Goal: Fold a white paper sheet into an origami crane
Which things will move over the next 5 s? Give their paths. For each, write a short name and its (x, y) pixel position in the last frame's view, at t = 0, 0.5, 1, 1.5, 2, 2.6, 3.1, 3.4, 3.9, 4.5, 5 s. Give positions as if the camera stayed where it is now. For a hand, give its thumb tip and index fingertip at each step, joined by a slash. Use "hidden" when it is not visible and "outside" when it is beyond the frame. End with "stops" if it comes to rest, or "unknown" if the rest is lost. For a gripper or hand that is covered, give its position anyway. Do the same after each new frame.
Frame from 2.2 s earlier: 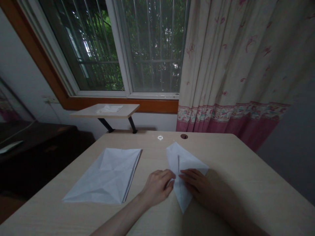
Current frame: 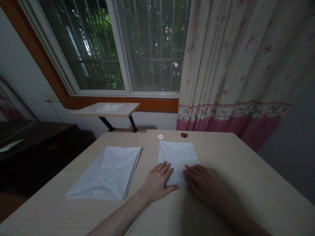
left hand: (177, 190)/(174, 171) (176, 183)/(176, 175) (173, 175)/(173, 174) (171, 172)/(171, 171) (173, 174)/(173, 170) (173, 178)/(176, 171) (175, 182)/(176, 175) (176, 185)/(177, 176) (176, 185)/(178, 172) (177, 185)/(180, 175) (177, 187)/(181, 175)
right hand: (190, 178)/(183, 173) (189, 183)/(182, 175) (193, 177)/(187, 169) (192, 171)/(191, 161) (196, 170)/(196, 163) (194, 172)/(189, 170) (192, 171)/(185, 167) (193, 172)/(184, 166) (192, 174)/(183, 167) (192, 174)/(182, 167) (189, 175)/(181, 172)

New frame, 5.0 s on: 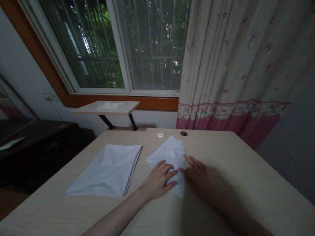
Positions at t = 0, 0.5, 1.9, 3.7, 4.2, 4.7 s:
left hand: (176, 184)/(180, 173) (177, 184)/(180, 171) (176, 183)/(181, 174) (174, 180)/(179, 173) (174, 180)/(179, 173) (169, 179)/(179, 174)
right hand: (188, 173)/(180, 170) (189, 173)/(183, 170) (190, 171)/(191, 175) unknown

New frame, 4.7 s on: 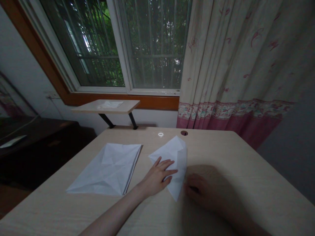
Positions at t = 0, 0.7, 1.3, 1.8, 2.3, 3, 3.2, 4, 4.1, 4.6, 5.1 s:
left hand: (169, 178)/(179, 173) (167, 176)/(178, 172) (168, 175)/(178, 172) (169, 174)/(178, 170) (169, 177)/(178, 174) (178, 191)/(176, 172) (175, 178)/(174, 167) (166, 169)/(171, 162) (168, 172)/(174, 165) (171, 173)/(179, 164) (173, 173)/(175, 161)
right hand: (185, 187)/(186, 194) (191, 175)/(186, 171) (190, 175)/(185, 171) (195, 172)/(188, 162) (192, 175)/(183, 174) (193, 170)/(188, 171) (193, 170)/(188, 171) (192, 170)/(186, 165) (192, 170)/(186, 166) stops

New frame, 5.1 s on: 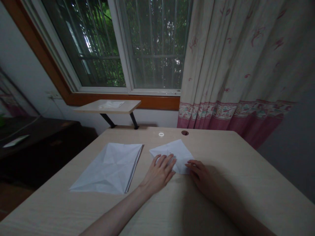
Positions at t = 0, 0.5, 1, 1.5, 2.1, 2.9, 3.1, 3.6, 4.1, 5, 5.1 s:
white origami paper: (176, 157) (176, 156) (179, 157) (184, 162) (186, 165) stops
left hand: (174, 172)/(176, 160) (170, 171)/(177, 165) (168, 169)/(175, 165) (170, 171)/(176, 164) (170, 171)/(176, 163) (169, 168)/(171, 165) (170, 169)/(170, 164) (169, 169)/(169, 164) (170, 170)/(169, 165) (175, 181)/(170, 173) (176, 183)/(170, 174)
right hand: (194, 171)/(185, 167) (193, 174)/(185, 167) (190, 178)/(184, 172) (187, 182)/(181, 176) (186, 183)/(179, 172) (185, 182)/(178, 173) (186, 182)/(178, 173) stops

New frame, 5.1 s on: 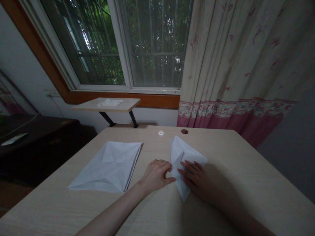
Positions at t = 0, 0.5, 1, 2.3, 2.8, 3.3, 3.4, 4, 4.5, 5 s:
white origami paper: (185, 164) (184, 164) (184, 164) (184, 164) (184, 164) (183, 164) (183, 164) (179, 162) (178, 160) (177, 159)
left hand: (175, 181)/(169, 173) (176, 188)/(169, 180) (179, 196)/(169, 187) (175, 176)/(177, 173) (174, 175)/(177, 173) (174, 178)/(178, 175) (173, 179)/(179, 175) (178, 184)/(175, 179) (177, 180)/(177, 171) (178, 185)/(175, 166)
right hand: (186, 178)/(178, 172) (186, 178)/(178, 171) (186, 178)/(178, 172) (186, 178)/(179, 171) (188, 176)/(181, 171) (191, 173)/(183, 168) (191, 172)/(184, 168) (191, 173)/(184, 167) (191, 172)/(184, 166) (188, 175)/(181, 169)

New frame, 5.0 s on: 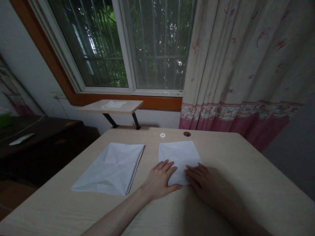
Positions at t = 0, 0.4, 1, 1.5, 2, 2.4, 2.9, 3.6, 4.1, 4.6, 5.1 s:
left hand: (181, 189)/(177, 169) (180, 188)/(177, 168) (177, 178)/(178, 176) (173, 171)/(174, 172) (175, 173)/(175, 172) (176, 177)/(178, 169) (177, 180)/(179, 169) (179, 186)/(179, 171) (180, 187)/(181, 173) stops
right hand: (191, 178)/(184, 173) (190, 182)/(183, 174) (192, 182)/(185, 175) (195, 173)/(193, 162) (199, 168)/(202, 164) (197, 169)/(197, 169) (197, 169)/(191, 164) (193, 174)/(188, 166) (195, 174)/(187, 166) (196, 174)/(188, 165) (197, 172)/(193, 170)

